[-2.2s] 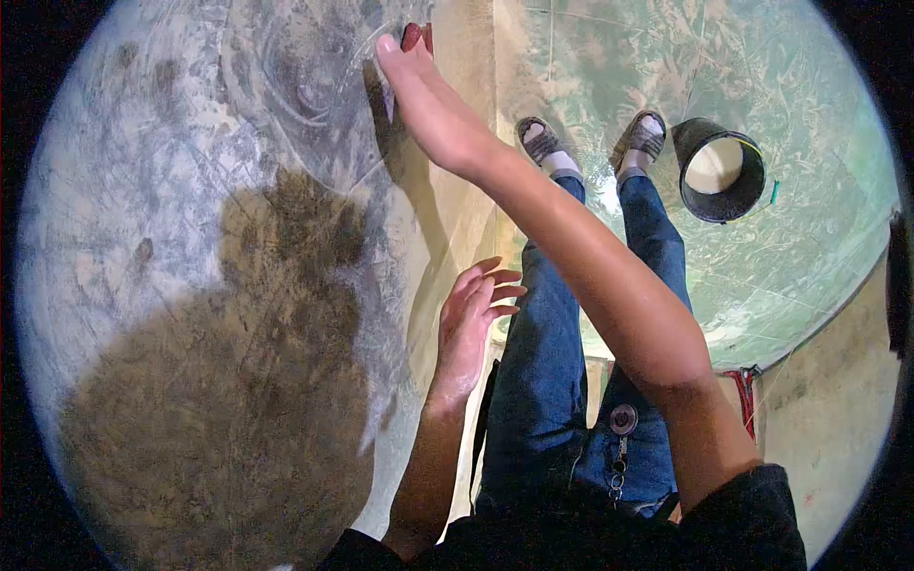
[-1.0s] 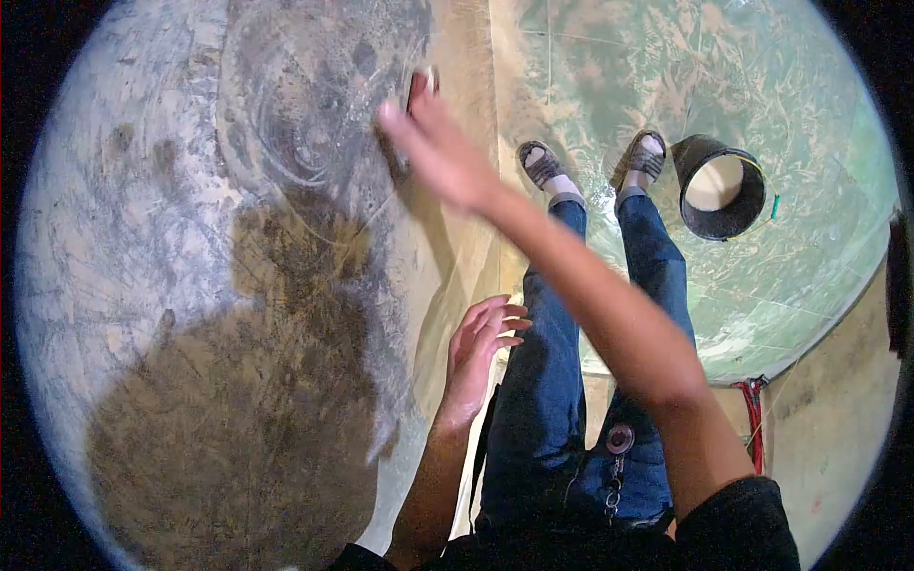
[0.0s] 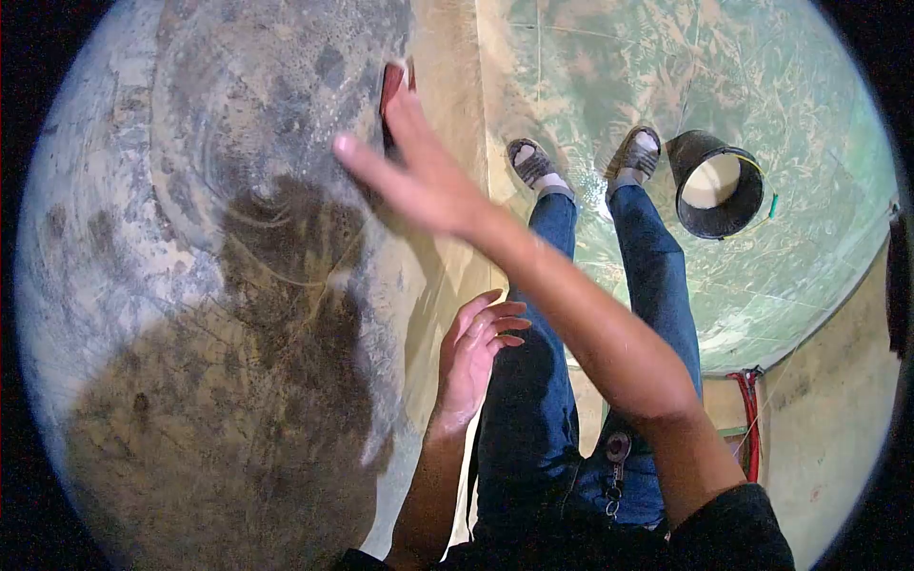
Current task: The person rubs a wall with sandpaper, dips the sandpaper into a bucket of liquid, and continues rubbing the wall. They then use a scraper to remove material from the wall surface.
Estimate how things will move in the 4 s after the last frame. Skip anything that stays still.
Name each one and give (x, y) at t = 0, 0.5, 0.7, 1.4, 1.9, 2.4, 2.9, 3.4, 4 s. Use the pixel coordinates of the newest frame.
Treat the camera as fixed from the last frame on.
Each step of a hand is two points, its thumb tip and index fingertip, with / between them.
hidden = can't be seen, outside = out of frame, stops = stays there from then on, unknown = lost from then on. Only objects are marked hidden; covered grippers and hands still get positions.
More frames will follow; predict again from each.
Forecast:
folded reddish-brown sandpaper: (396, 90) (401, 92) (410, 83) (361, 176) (362, 249) (366, 271) (379, 331) (397, 375) (389, 272)
left hand: (473, 322)/(498, 292) (466, 322)/(487, 292) (461, 322)/(486, 291) (477, 313)/(487, 293) (466, 337)/(485, 322) (475, 361)/(484, 342) (475, 368)/(490, 351) (492, 370)/(495, 353) (488, 371)/(493, 353)
right hand: (344, 151)/(399, 75) (349, 141)/(401, 71) (352, 137)/(398, 75) (330, 292)/(374, 170) (360, 334)/(376, 230) (364, 338)/(370, 244) (376, 399)/(380, 314) (389, 439)/(397, 372) (357, 355)/(389, 259)

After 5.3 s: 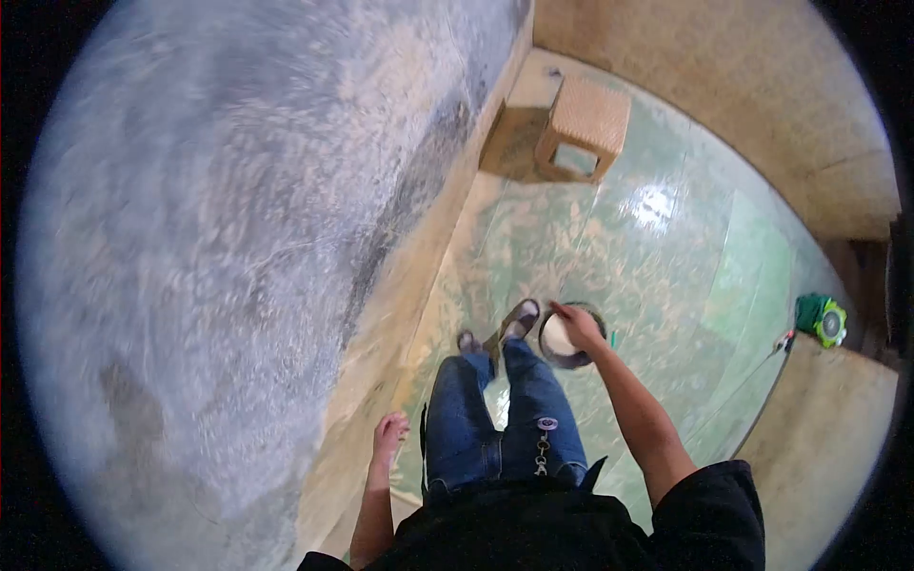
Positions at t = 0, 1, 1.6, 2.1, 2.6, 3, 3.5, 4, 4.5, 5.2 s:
folded reddish-brown sandpaper: (560, 311) (649, 493) (769, 504) (795, 479) (829, 404) (859, 327) (868, 317) (859, 339) (841, 407) (869, 416)
left hand: (397, 418)/(399, 414) (483, 555)/(482, 543) (725, 532)/(729, 515) (792, 490)/(793, 484) (827, 398)/(825, 388) (864, 332)/(857, 318) (867, 318)/(859, 315) (856, 359)/(849, 362) (841, 413)/(835, 403) (865, 420)/(859, 416)
right hand: (556, 315)/(550, 302) (658, 503)/(654, 481) (775, 508)/(774, 496) (802, 476)/(799, 462) (833, 437)/(829, 395) (859, 364)/(840, 314) (884, 304)/(861, 308) (868, 326)/(851, 328) (851, 409)/(835, 409) unknown

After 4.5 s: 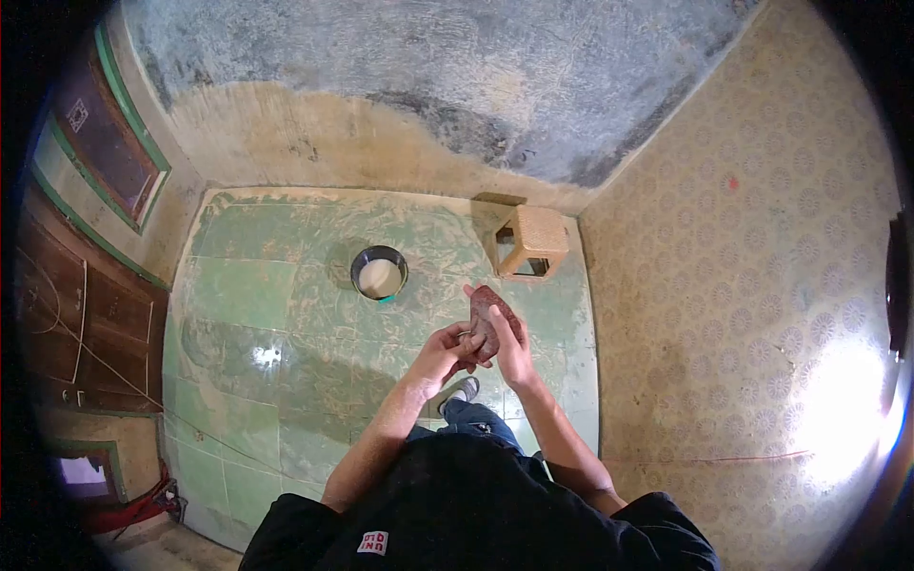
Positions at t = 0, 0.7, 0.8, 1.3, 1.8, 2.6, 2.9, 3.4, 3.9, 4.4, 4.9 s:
folded reddish-brown sandpaper: (486, 320) (523, 312) (511, 316) (433, 351) (414, 362) (429, 333) (438, 290) (434, 241) (379, 208) (374, 192) (409, 162)
left hand: (480, 337)/(481, 327) (513, 330)/(505, 314) (501, 339)/(496, 321) (414, 359)/(422, 343) (402, 369)/(392, 368) (327, 378)/(326, 381) (312, 342)/(315, 348) (284, 293)/(300, 303) (219, 227)/(230, 235) (213, 169)/(220, 176) (250, 123)/(254, 131)
right hand: (497, 308)/(477, 294) (531, 305)/(522, 274) (511, 312)/(500, 289) (429, 355)/(410, 340) (405, 374)/(393, 352) (425, 338)/(413, 327) (435, 291)/(424, 285) (430, 242)/(422, 238) (370, 209)/(371, 206) (365, 191)/(370, 191) (402, 160)/(406, 161)

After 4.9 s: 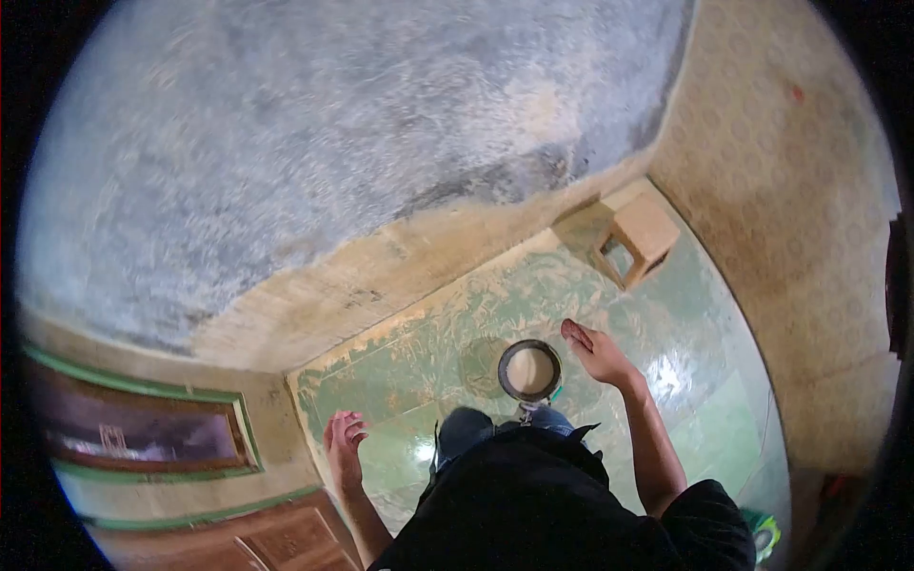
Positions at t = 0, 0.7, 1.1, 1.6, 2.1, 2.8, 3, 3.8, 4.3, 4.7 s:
folded reddish-brown sandpaper: (576, 334) (572, 347) (532, 373) (535, 370) (529, 368) (519, 365) (526, 366) (534, 370) (536, 356) (515, 283)
left hand: (336, 416)/(348, 415) (445, 231)/(446, 239) (500, 341)/(498, 346) (523, 365)/(523, 364) (512, 371)/(514, 370) (511, 372)/(512, 371) (513, 372)/(514, 369) (494, 359)/(493, 360) (499, 348)/(500, 350) (459, 273)/(461, 277)
right hand: (570, 343)/(565, 331) (565, 345)/(571, 341) (530, 369)/(528, 373) (528, 370)/(530, 369) (527, 363)/(528, 366) (513, 375)/(518, 369) (520, 369)/(520, 369) (528, 370)/(530, 371) (550, 351)/(537, 350) (520, 274)/(518, 280)

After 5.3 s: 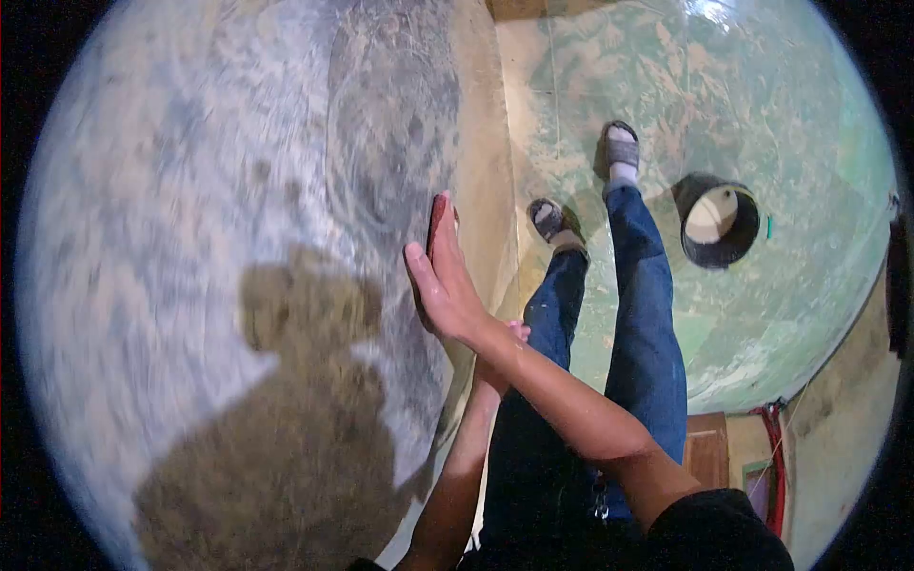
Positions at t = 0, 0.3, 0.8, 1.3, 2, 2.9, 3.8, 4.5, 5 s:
folded reddish-brown sandpaper: (440, 221) (451, 151) (447, 180) (468, 140) (463, 144) (459, 136) (459, 207) (455, 218) (464, 183)
left hand: (520, 326)/(519, 319) (521, 323)/(530, 308) (541, 319)/(539, 314) (531, 316)/(531, 306) (531, 316)/(532, 311) (509, 304)/(529, 305) (496, 322)/(514, 316) (501, 322)/(518, 321) (508, 312)/(520, 306)
right hand: (410, 248)/(445, 199) (434, 145)/(466, 135) (399, 177)/(453, 164) (442, 138)/(471, 148) (436, 130)/(469, 137) (439, 130)/(463, 123) (434, 198)/(465, 184) (427, 216)/(464, 184) (439, 188)/(469, 169)

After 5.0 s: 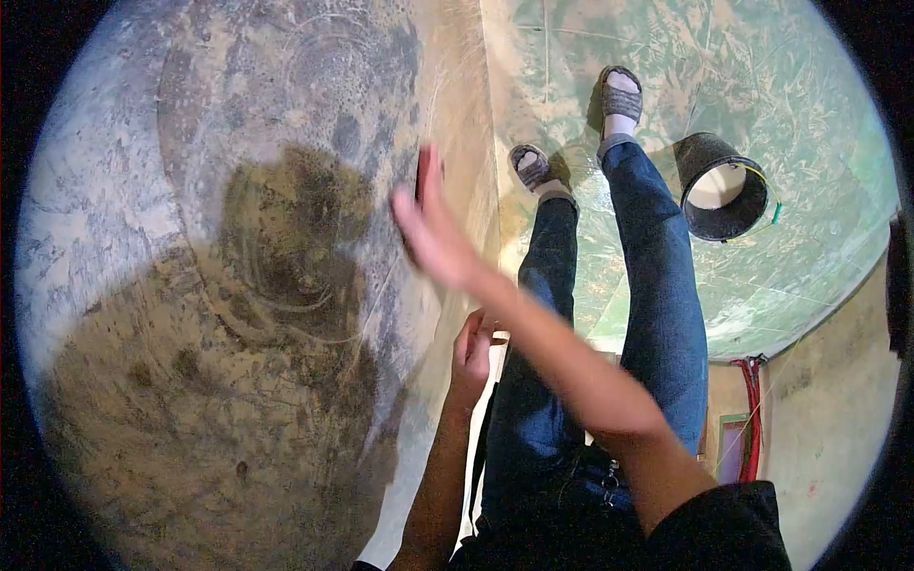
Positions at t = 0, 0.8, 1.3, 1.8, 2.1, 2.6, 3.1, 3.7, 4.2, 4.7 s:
folded reddish-brown sandpaper: (427, 176) (422, 178) (436, 97) (419, 131) (424, 112) (418, 157) (410, 237) (426, 104) (413, 202) (417, 148)
left hand: (486, 319)/(500, 304) (490, 322)/(500, 307) (492, 314)/(495, 302) (504, 319)/(502, 307) (503, 322)/(504, 311) (519, 332)/(523, 312) (524, 334)/(522, 319) (499, 319)/(507, 310) (498, 316)/(522, 306) (504, 315)/(526, 299)
right hand: (393, 193)/(435, 149) (390, 202)/(427, 152) (414, 109)/(439, 93) (383, 140)/(427, 112) (383, 133)/(429, 103) (387, 173)/(427, 131) (377, 281)/(415, 205) (399, 111)/(434, 83) (373, 250)/(415, 165) (384, 179)/(425, 114)

